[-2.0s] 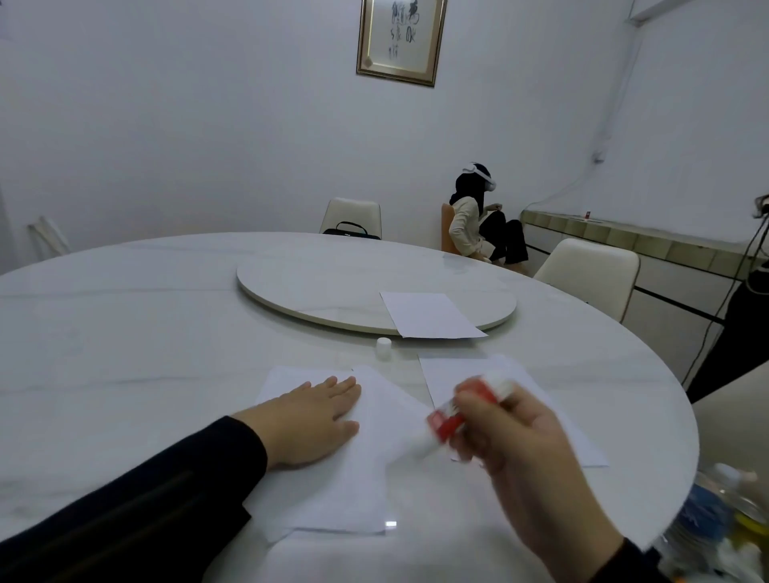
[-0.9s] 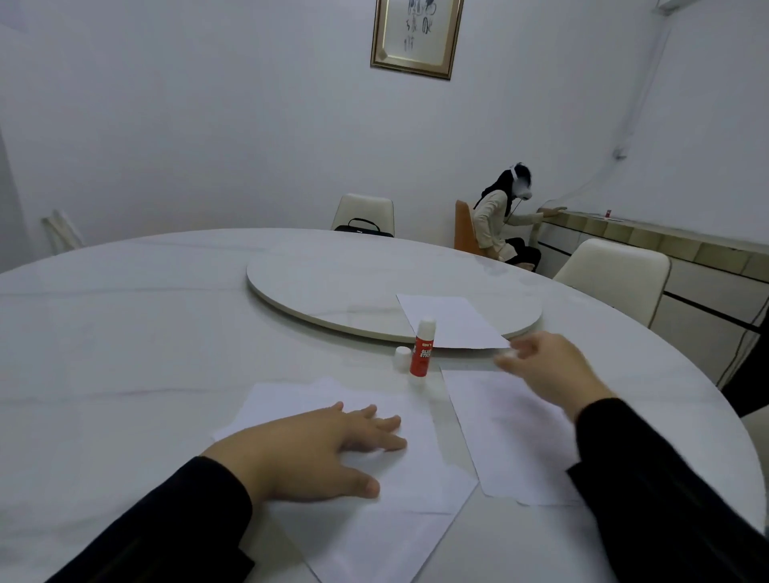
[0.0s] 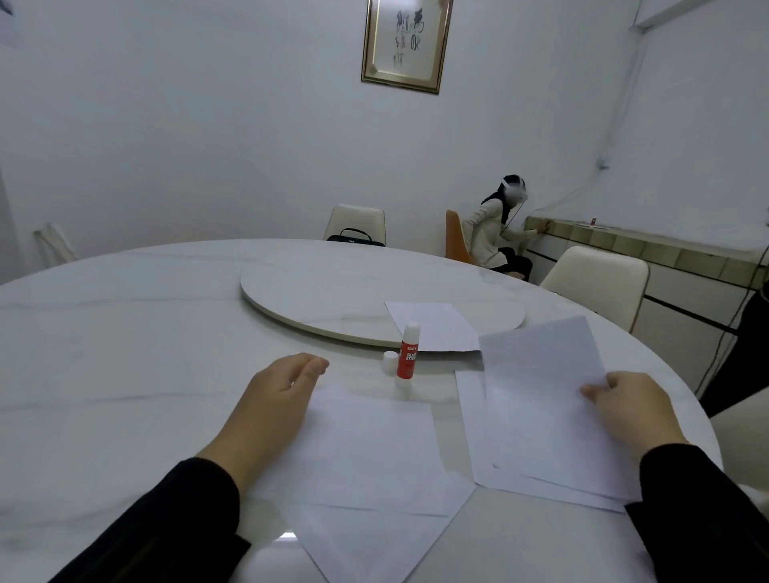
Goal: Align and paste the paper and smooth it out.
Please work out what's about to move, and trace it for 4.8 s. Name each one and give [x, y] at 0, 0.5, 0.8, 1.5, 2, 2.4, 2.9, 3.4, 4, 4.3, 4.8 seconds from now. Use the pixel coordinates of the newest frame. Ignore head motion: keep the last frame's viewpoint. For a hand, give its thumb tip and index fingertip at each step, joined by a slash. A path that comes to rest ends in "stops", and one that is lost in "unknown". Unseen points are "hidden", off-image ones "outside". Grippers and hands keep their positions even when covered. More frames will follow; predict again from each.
white paper sheet: [553, 409] [422, 357] [341, 384] [347, 433] [343, 437] [340, 442] [341, 442] [340, 445] [343, 452] stops
left hand: [317, 357]/[334, 364] [379, 272]/[374, 284] [262, 353]/[267, 353] [256, 424]/[246, 425] [257, 421]/[245, 421] [255, 425]/[243, 425] [251, 431]/[239, 428] [252, 436]/[243, 424] [325, 433]/[331, 381] [325, 438]/[321, 383] [324, 442]/[304, 380]
right hand: [590, 388]/[595, 405] [441, 292]/[443, 300] [448, 373]/[434, 370] [431, 414]/[433, 413] [423, 423]/[428, 420] [421, 429]/[431, 425] [420, 429]/[432, 426] [421, 430]/[434, 427] [345, 482]/[368, 388] [349, 485]/[379, 397] [368, 483]/[399, 405]

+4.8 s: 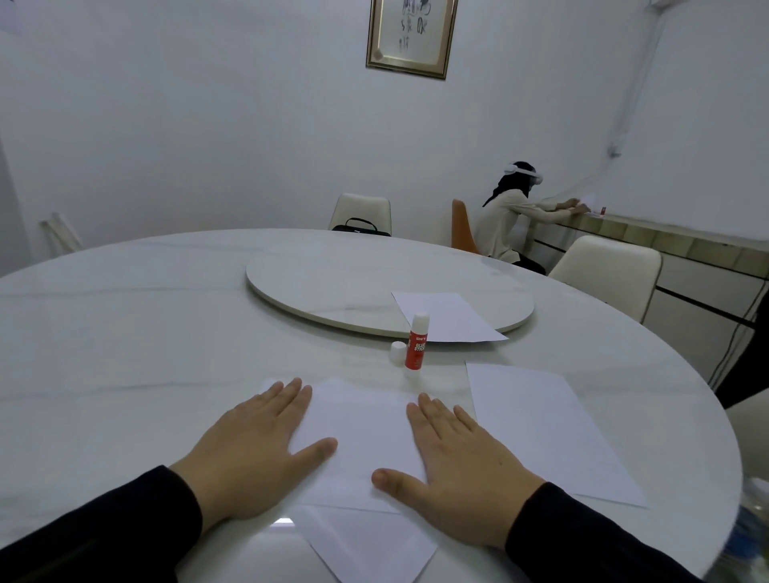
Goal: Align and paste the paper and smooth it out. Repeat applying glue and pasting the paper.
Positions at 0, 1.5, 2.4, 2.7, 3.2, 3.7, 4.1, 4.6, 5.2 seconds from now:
red and white glue stick: [416, 345] [416, 345] [416, 345] [416, 345] [416, 345] [416, 345] [405, 317] [368, 324] [356, 343]
white paper sheet: [365, 541] [365, 541] [365, 541] [365, 541] [365, 541] [321, 446] [320, 446] stops
white paper sheet: [351, 445] [351, 445] [368, 442] [460, 268] [465, 317] [454, 319] stops
left hand: [332, 432]/[312, 370] [328, 484]/[322, 383] [319, 445]/[314, 369] [295, 412]/[308, 367] [322, 426]/[308, 367] [279, 404]/[323, 377] [342, 397]/[335, 359] [331, 393]/[334, 359] [333, 394]/[335, 360]
right hand: [377, 475]/[408, 396] [363, 495]/[399, 391] [409, 379]/[425, 374] [525, 246]/[538, 242] [497, 332]/[497, 328] [406, 362]/[432, 336] [396, 326]/[393, 326] [356, 316]/[361, 321] [352, 345]/[354, 344]

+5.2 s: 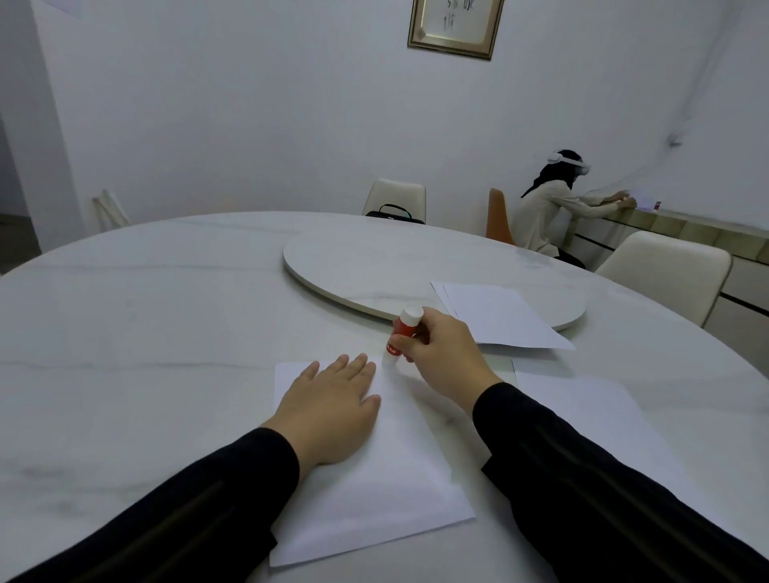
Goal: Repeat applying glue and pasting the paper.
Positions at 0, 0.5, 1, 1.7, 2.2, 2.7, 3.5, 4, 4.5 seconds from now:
red and white glue stick: [401, 335] [434, 392] [527, 433] [493, 348] [455, 349] [465, 387] [537, 375] [454, 347] [457, 350]
white paper sheet: [358, 447] [358, 447] [342, 444] [345, 417] [352, 408] [352, 408] [382, 440] stops
left hand: [374, 387]/[375, 351] [371, 389]/[375, 354] [375, 413]/[370, 362] [420, 417]/[423, 373] [432, 424]/[421, 370] [428, 419]/[422, 371] [415, 414]/[427, 376] [429, 414]/[429, 368] [429, 416]/[428, 369]
right hand: [395, 336]/[397, 336] [427, 395]/[426, 391] [509, 446]/[505, 423] [481, 345]/[493, 334] [445, 347]/[453, 341] [452, 383]/[467, 383] [522, 369]/[534, 365] [446, 347]/[449, 341] [446, 352]/[451, 346]

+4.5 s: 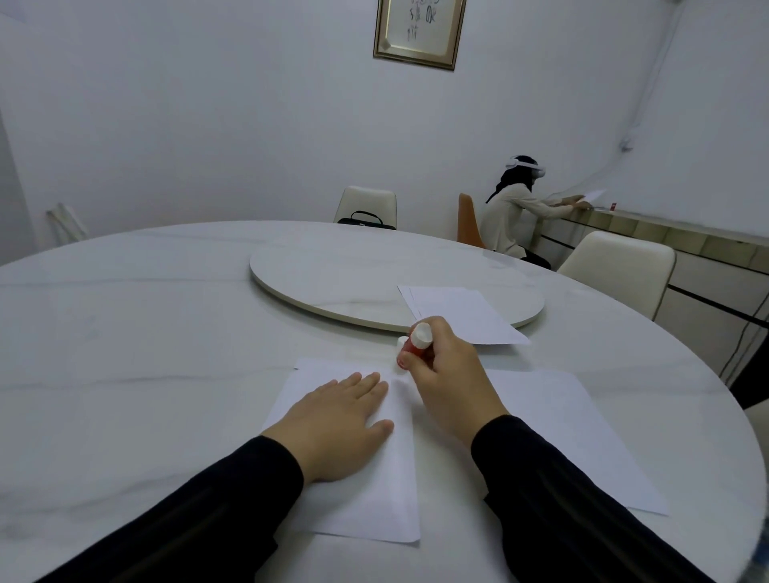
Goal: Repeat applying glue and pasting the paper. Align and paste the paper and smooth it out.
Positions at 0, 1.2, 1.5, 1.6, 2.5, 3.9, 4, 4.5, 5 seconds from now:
red and white glue stick: [413, 349] [532, 403] [506, 381] [488, 373] [438, 417] [420, 334] stops
white paper sheet: [342, 439] [322, 434] stops
white paper sheet: [562, 430] [562, 430] [562, 430] [562, 430] [562, 430] [562, 430] [561, 427] [674, 458] [629, 325]
left hand: [391, 414]/[391, 369] [346, 389]/[315, 370] [389, 437]/[384, 385] [393, 423]/[383, 375] [392, 435]/[391, 386] [395, 419]/[396, 379] [392, 424]/[402, 382] [412, 424]/[416, 389] [461, 334]/[459, 343]
right hand: [406, 352]/[410, 345] [528, 394]/[537, 392] [503, 373]/[509, 368] [479, 368]/[487, 364] [426, 417]/[430, 406] [500, 350]/[510, 329] [516, 400]/[523, 367] [616, 419]/[630, 399] [578, 299]/[550, 293]

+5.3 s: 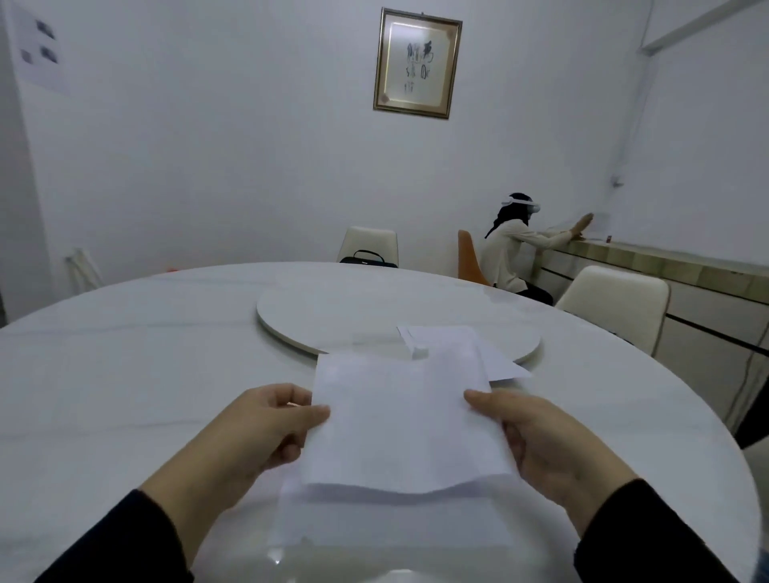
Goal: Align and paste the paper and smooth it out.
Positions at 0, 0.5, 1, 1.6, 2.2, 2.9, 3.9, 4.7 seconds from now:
white paper sheet: [402, 418] [389, 454] [391, 470] [392, 474] [391, 476] [392, 477] [399, 478] [399, 478]
left hand: [328, 414]/[324, 421] [295, 444]/[290, 461] [297, 459]/[287, 474] [299, 465]/[289, 475] [298, 467]/[288, 477] [298, 473]/[290, 478] [368, 471]/[361, 414] [387, 517]/[372, 426]
right hand: [463, 401]/[446, 398] [452, 439]/[460, 449] [455, 454]/[474, 469] [457, 460]/[478, 466] [455, 461]/[475, 474] [453, 459]/[471, 472] [400, 490]/[413, 421] [410, 493]/[439, 428]

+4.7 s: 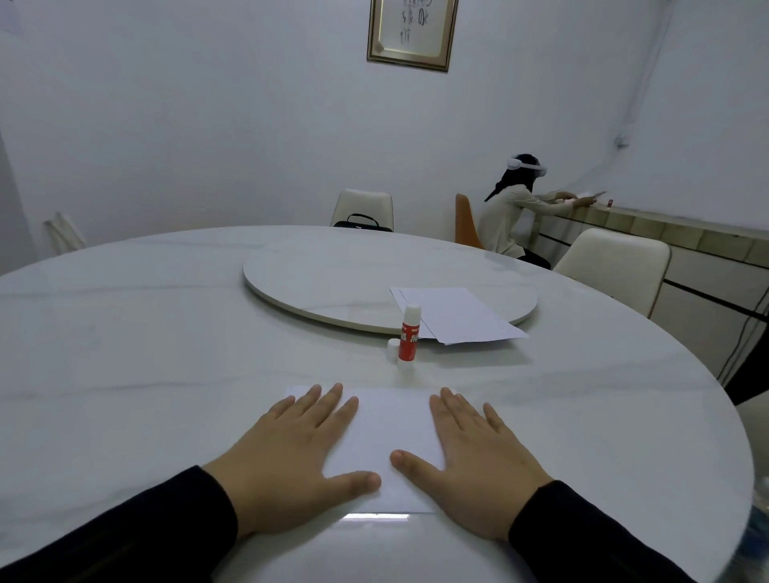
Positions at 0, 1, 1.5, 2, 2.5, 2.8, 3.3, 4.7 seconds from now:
white paper sheet: [461, 316] [461, 316] [461, 314] [563, 300] [408, 355] [395, 404] [390, 430] [389, 442]
white paper sheet: [401, 298] [401, 298] [401, 296] [495, 297] [384, 440] [376, 479] [376, 492] hidden
left hand: [375, 477]/[361, 386] [371, 498]/[361, 385] [349, 416]/[341, 350] [333, 391]/[329, 352] [265, 318]/[319, 334] [293, 394]/[291, 376] [278, 393]/[268, 380] [366, 503]/[386, 418]
right hand: [400, 453]/[432, 388] [457, 488]/[461, 398] [452, 320]/[456, 325] [559, 336]/[563, 334] [486, 376]/[473, 365] [462, 405]/[459, 386] [466, 405]/[488, 381] [414, 437]/[415, 380]

